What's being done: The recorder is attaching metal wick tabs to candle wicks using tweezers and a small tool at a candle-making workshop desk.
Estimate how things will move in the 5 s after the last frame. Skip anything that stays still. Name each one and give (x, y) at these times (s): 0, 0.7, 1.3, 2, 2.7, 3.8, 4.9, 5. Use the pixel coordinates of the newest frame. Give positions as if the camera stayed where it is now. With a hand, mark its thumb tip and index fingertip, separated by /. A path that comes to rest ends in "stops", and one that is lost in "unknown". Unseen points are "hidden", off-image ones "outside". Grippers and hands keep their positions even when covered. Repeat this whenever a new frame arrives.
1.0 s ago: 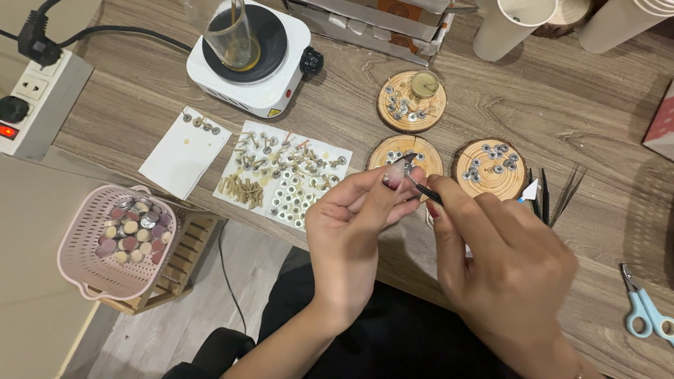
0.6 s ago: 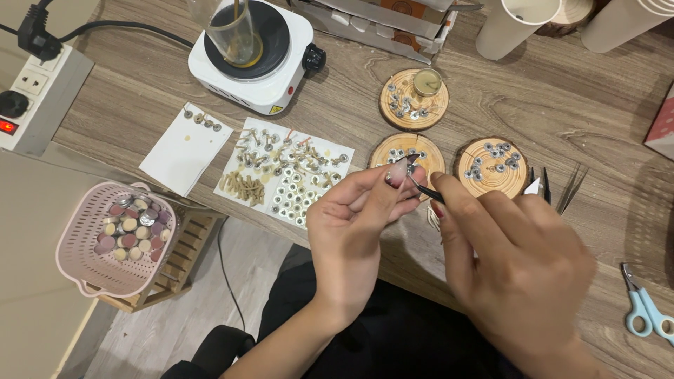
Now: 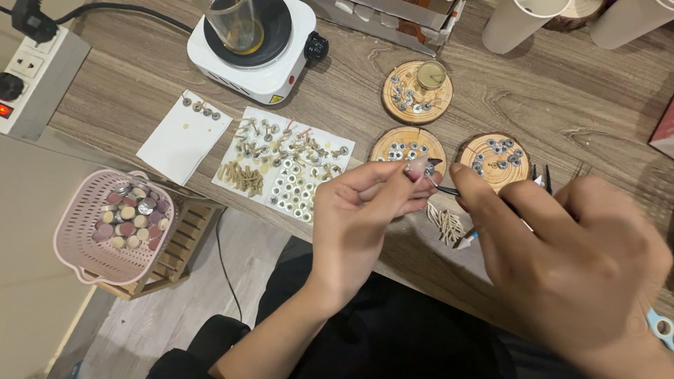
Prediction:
black tweezers: (449, 191) (453, 189) (449, 183) (449, 182) (452, 188) (440, 183) (502, 197) (506, 192)
small round metal wick tab: (428, 171) hidden hidden (428, 166) (428, 168) (424, 167) (431, 159) (434, 155)
left hand: (411, 170)/(427, 165) (424, 178)/(431, 168) (409, 171)/(421, 162) (417, 171)/(422, 161) (420, 173)/(424, 163) (414, 170)/(426, 161) (410, 160)/(434, 163) (408, 160)/(433, 159)
right hand: (494, 204)/(465, 173) (491, 207)/(470, 173) (460, 206)/(457, 172) (456, 195)/(457, 180) (449, 197)/(436, 189) (445, 195)/(442, 176) (475, 200)/(482, 182) (485, 197)/(492, 177)

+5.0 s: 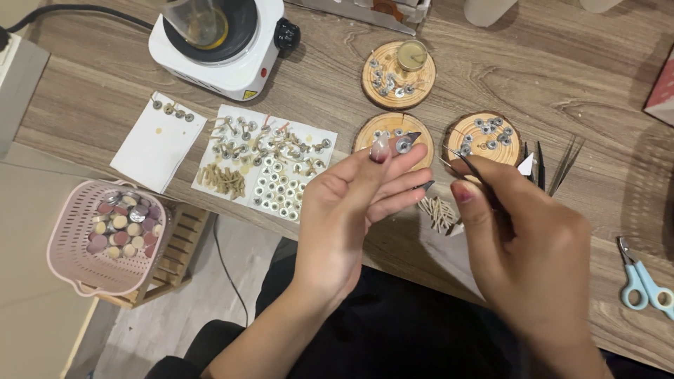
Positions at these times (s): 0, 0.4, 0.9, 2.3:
black tweezers: (479, 179) (478, 184) (470, 192) (452, 188)
small round metal wick tab: (403, 145) (409, 155) (420, 168) (418, 176)
left hand: (376, 153)/(405, 149) (383, 158)/(414, 162) (394, 171)/(421, 169) (411, 187)/(408, 155)
right hand: (457, 186)/(465, 164) (461, 191)/(477, 169) (473, 199)/(485, 184) (449, 197)/(442, 182)

